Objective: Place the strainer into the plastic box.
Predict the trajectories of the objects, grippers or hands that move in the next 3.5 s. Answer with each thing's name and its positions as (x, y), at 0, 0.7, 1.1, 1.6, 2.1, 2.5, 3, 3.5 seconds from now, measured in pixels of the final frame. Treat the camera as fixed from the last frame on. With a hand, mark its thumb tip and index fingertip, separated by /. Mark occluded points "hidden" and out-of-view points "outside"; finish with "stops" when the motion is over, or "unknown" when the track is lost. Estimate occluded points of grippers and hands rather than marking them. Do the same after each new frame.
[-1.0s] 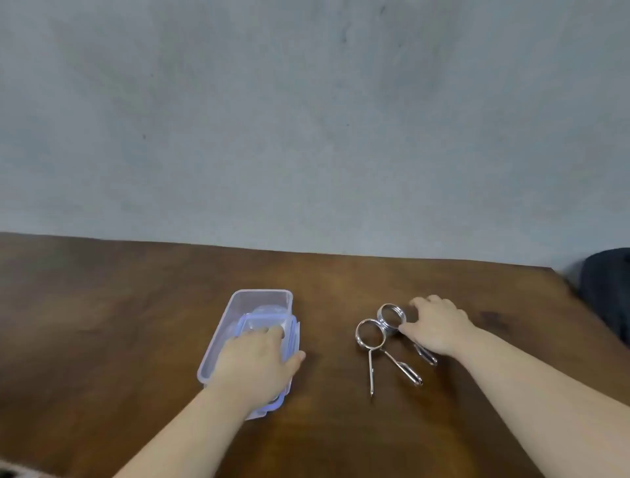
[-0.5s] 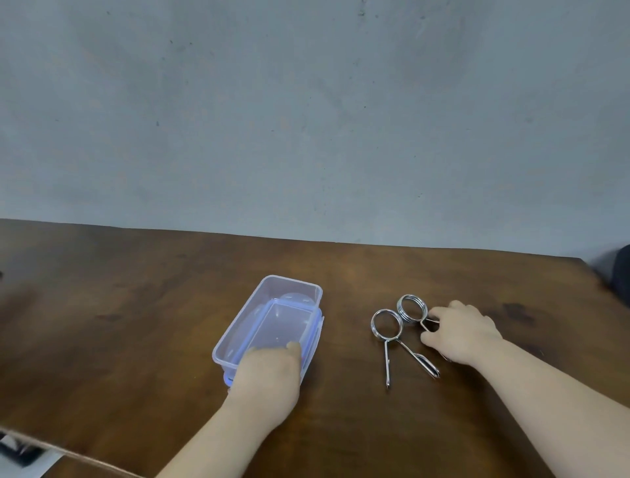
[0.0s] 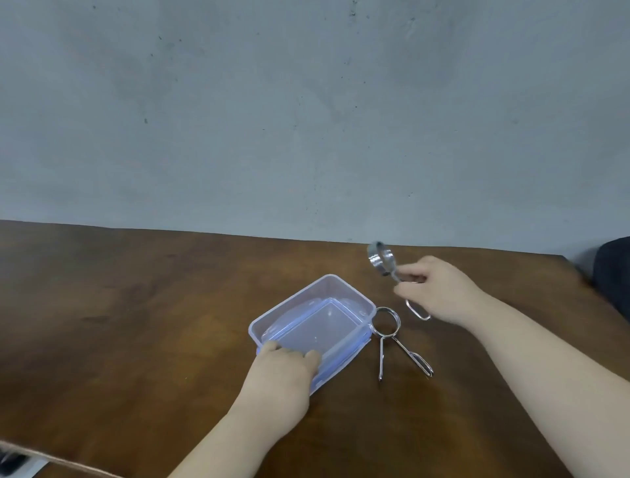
clear plastic box: (312, 325) (379, 341) stops
clear lid with blue rim: (317, 343) (380, 359) stops
metal coil strainer with handles: (396, 277) (356, 343) (359, 342) (368, 335) stops
metal coil strainer with handles: (390, 339) (390, 339) (390, 339) (390, 339) (478, 393) (442, 322) (383, 343) (382, 339)
left hand: (295, 369)/(310, 362) (323, 365)/(342, 369) (326, 366)/(352, 363) (348, 362)/(359, 347) (352, 369)/(327, 319) (354, 369)/(332, 318) (349, 369)/(332, 320) (347, 375)/(333, 320)
right hand: (397, 287)/(390, 288) (373, 352)/(383, 354) (370, 349)/(367, 340) (459, 352)/(485, 341) (473, 410)/(485, 411) (450, 340)/(430, 318) (400, 352)/(388, 341) (388, 354)/(402, 357)

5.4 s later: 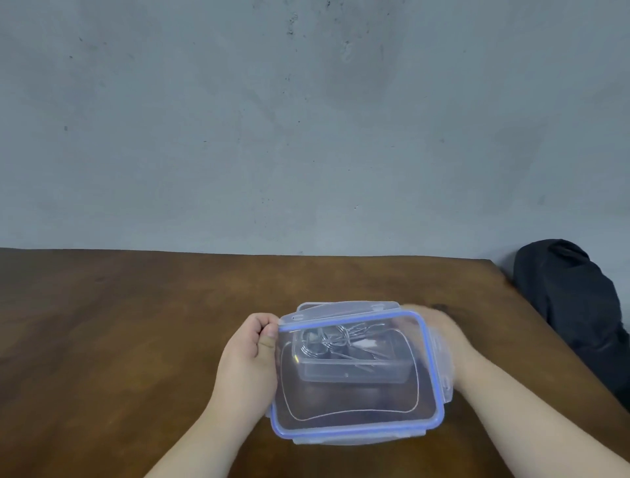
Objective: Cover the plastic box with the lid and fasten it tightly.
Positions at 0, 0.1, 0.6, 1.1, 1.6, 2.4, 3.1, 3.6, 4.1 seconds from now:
clear plastic box: (351, 345) (351, 345) (351, 345) (351, 345) (351, 345) (355, 355) (355, 356) (355, 362) (355, 362)
clear lid with blue rim: hidden (358, 367) (358, 338) (352, 330) (355, 334) (353, 339) stops

